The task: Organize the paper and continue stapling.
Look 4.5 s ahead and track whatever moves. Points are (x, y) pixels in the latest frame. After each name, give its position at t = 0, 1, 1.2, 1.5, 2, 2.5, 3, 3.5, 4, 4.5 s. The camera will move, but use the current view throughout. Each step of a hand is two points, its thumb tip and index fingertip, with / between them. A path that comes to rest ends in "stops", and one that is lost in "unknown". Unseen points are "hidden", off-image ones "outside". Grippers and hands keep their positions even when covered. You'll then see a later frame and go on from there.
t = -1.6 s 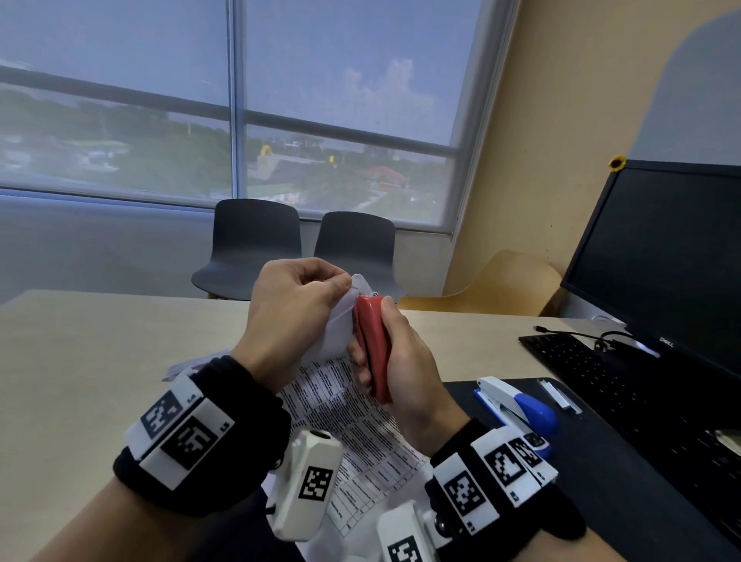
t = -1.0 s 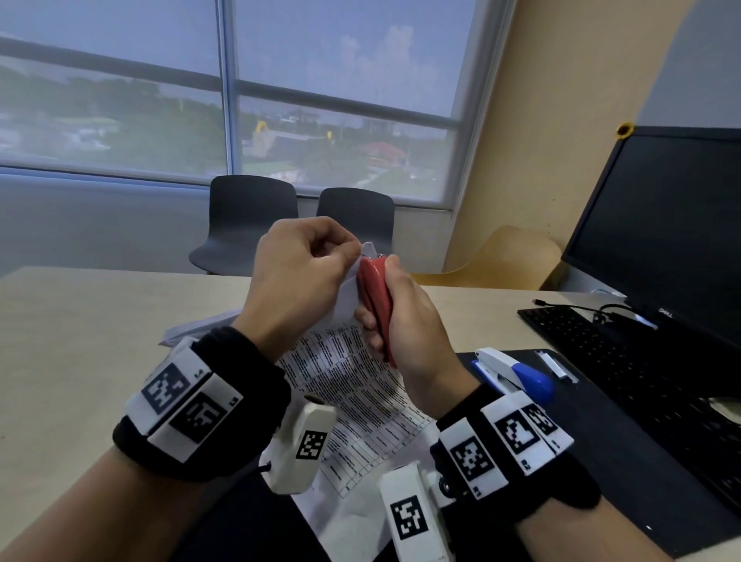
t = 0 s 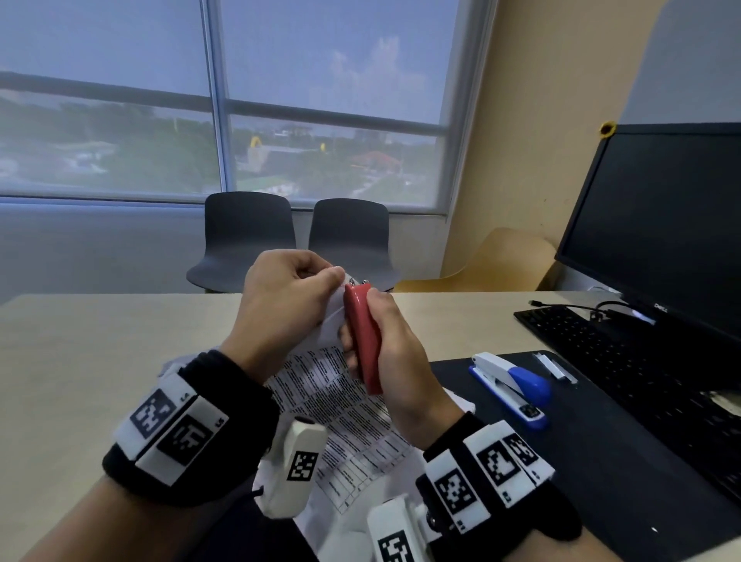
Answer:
red stapler: (365, 336) (379, 274) (378, 274) (378, 267) (379, 279) (388, 294) (391, 304) (344, 331) (343, 327) (348, 309)
left hand: (342, 262)/(347, 279) (333, 272)/(332, 283) (336, 270)/(334, 284) (336, 267)/(336, 284) (356, 273)/(352, 290) (368, 289)/(367, 304) (334, 263)/(336, 279) (331, 257)/(330, 275) (333, 248)/(336, 269) (336, 250)/(337, 268)
right hand: (370, 287)/(341, 315) (358, 289)/(335, 267) (358, 288)/(333, 272) (357, 284)/(337, 272) (365, 296)/(343, 282) (375, 313)/(364, 300) (378, 310)/(383, 321) (346, 286)/(320, 319) (347, 286)/(325, 322) (361, 267)/(333, 306)

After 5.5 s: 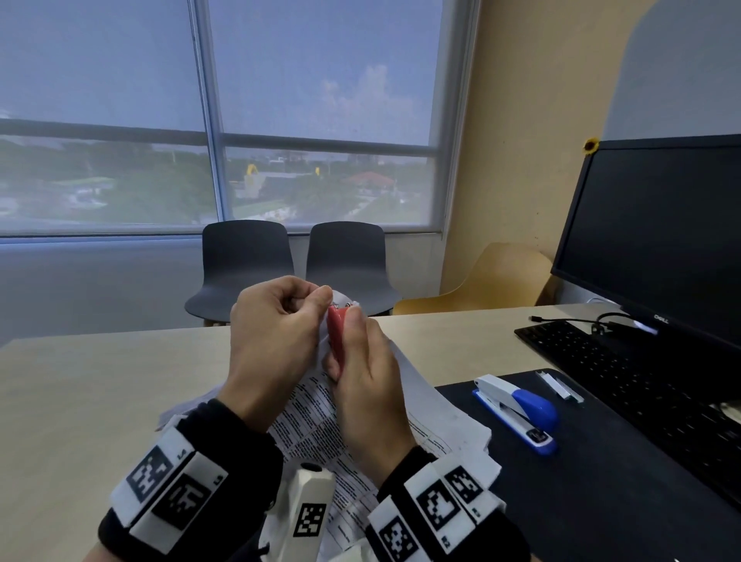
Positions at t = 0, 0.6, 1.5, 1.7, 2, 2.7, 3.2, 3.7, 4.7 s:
red stapler: (337, 334) (354, 317) (352, 310) (371, 309) (401, 310) (401, 461) (408, 457) stops
stack of printed paper sheets: (324, 440) (332, 436) (335, 438) (338, 439) (342, 429) (340, 435) (345, 438) (345, 440) (359, 439)
left hand: (326, 284)/(332, 301) (334, 314)/(336, 333) (323, 322)/(334, 340) (334, 311)/(334, 339) (328, 300)/(321, 337) (331, 299)/(326, 334) (349, 300)/(339, 335) (341, 323)/(337, 339) (364, 325)/(366, 333)
right hand: (351, 310)/(319, 341) (369, 280)/(340, 316) (325, 297)/(355, 300) (348, 285)/(355, 315) (399, 258)/(399, 305) (347, 431)/(374, 418) (350, 301)/(361, 300) (353, 298)/(374, 317) (404, 266)/(409, 277)

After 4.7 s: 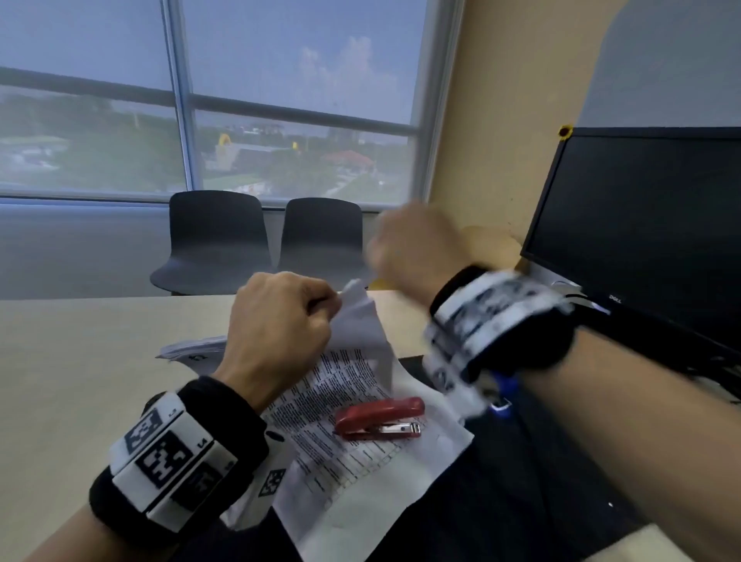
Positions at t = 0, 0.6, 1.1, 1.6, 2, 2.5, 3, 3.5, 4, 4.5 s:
red stapler: (380, 418) (380, 418) (374, 418) (373, 361) (357, 334) (349, 332) (345, 330) (352, 327) (351, 343) (348, 331)
stack of printed paper sheets: (330, 400) (338, 401) (333, 402) (313, 399) (314, 407) (310, 407) (311, 410) (315, 406) stops
left hand: (338, 290)/(340, 299) (347, 301)/(332, 289) (324, 282)/(320, 296) (302, 266)/(306, 284) (343, 291)/(315, 313) (323, 284)/(311, 305) (335, 280)/(324, 307) (327, 280)/(325, 306) (327, 273)/(323, 308) (333, 278)/(315, 311)
right hand: (379, 233)/(385, 246) (455, 371)/(455, 383) (363, 433)/(375, 400) (352, 380)/(358, 360) (328, 340)/(344, 328) (319, 336)/(327, 348) (314, 334)/(317, 336) (319, 331)/(321, 332) (353, 305)/(330, 353) (354, 294)/(342, 340)

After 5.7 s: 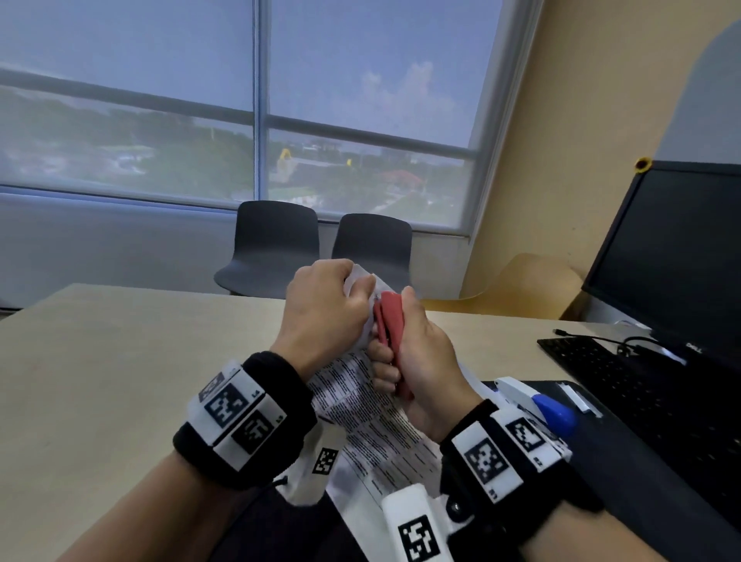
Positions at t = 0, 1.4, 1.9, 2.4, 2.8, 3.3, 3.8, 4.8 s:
red stapler: (393, 334) (415, 345) (408, 441) (421, 433) stops
stack of printed paper sheets: (361, 417) (376, 412) (365, 408) (371, 408) stops
left hand: (369, 269)/(347, 300) (375, 283)/(365, 310) (380, 285)/(376, 306) (380, 279)/(374, 315) (371, 286)/(360, 299) (379, 285)/(369, 295) (376, 280)/(368, 293) (396, 306)/(391, 316)
right hand: (409, 284)/(376, 332) (410, 295)/(400, 354) (354, 438)/(388, 416) (389, 312)/(397, 317) (393, 309)/(397, 323) (397, 317)/(385, 290) (402, 314)/(412, 293) (414, 313)/(425, 323)

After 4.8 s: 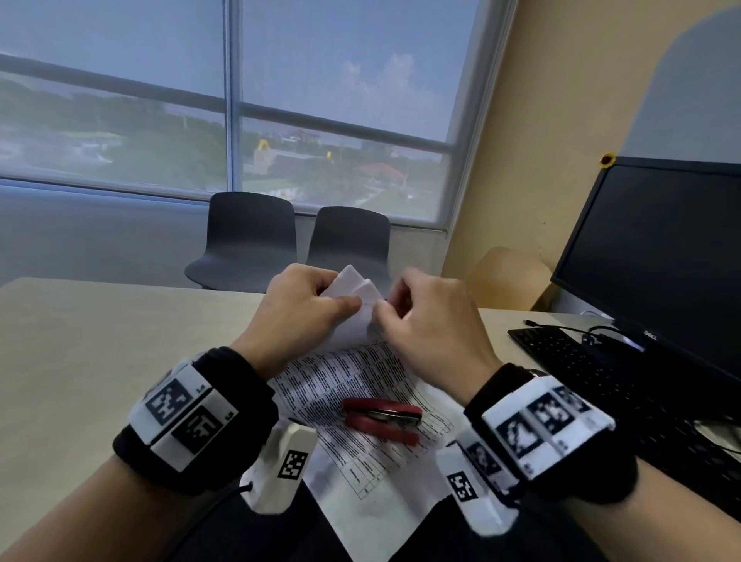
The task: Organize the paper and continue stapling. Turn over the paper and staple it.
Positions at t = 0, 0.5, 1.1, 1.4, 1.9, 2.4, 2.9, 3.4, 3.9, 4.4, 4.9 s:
red stapler: (382, 419) (382, 419) (382, 419) (382, 419) (382, 419) (382, 419) (382, 419) (382, 419) (382, 419) (399, 404) (471, 422)
stack of printed paper sheets: (339, 400) (345, 399) (344, 399) (345, 400) (351, 403) (350, 401) (353, 395) (346, 387) (322, 401) (320, 409) (335, 412)
left hand: (362, 296)/(358, 306) (359, 297)/(354, 321) (349, 301)/(361, 304) (350, 304)/(353, 308) (357, 297)/(358, 321) (357, 298)/(360, 308) (343, 279)/(347, 289) (321, 257)/(321, 269) (295, 267)/(294, 276) (272, 347)/(244, 349) (273, 340)/(271, 343)
right hand: (381, 302)/(392, 312) (375, 309)/(382, 334) (354, 283)/(363, 286) (349, 283)/(365, 296) (362, 308)/(376, 320) (399, 302)/(410, 315) (490, 382)/(496, 398) (423, 364)/(434, 371) (363, 386)/(376, 360) (382, 402)/(399, 389) (437, 424)/(442, 437)

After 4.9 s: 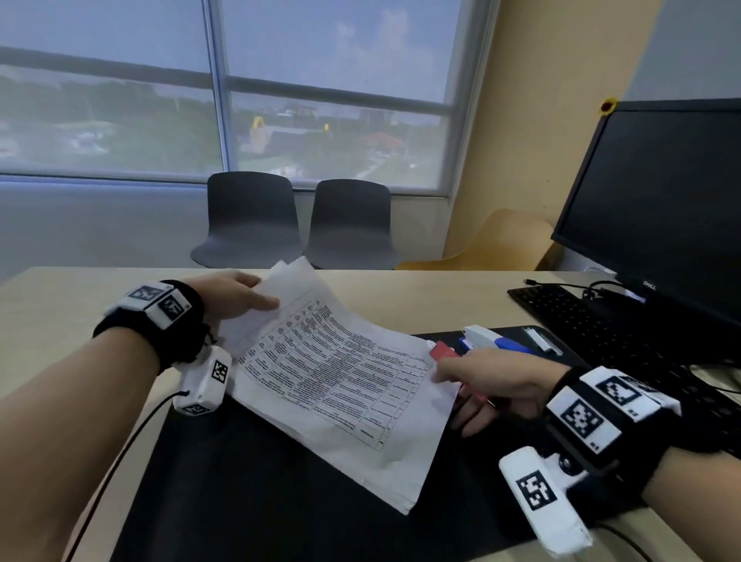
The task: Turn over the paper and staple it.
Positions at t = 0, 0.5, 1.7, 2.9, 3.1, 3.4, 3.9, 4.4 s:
red stapler: (457, 371) (457, 354) (487, 168) outside (414, 43) (345, 253) (327, 226) (313, 197)
stack of printed paper sheets: (336, 373) (316, 338) (323, 271) (468, 177) (376, 308) (325, 361) (322, 333) (319, 321)
left hand: (273, 310)/(272, 313) (248, 255)/(249, 239) (362, 168)/(357, 155) outside (313, 191)/(312, 184) (283, 254)/(288, 249) (308, 226)/(312, 232) (304, 215)/(307, 221)
right hand: (432, 378)/(439, 391) (416, 367)/(423, 359) (423, 204)/(443, 180) outside (369, 124)/(397, 93) (318, 270)/(334, 267) (315, 262)/(334, 253) (315, 231)/(317, 264)

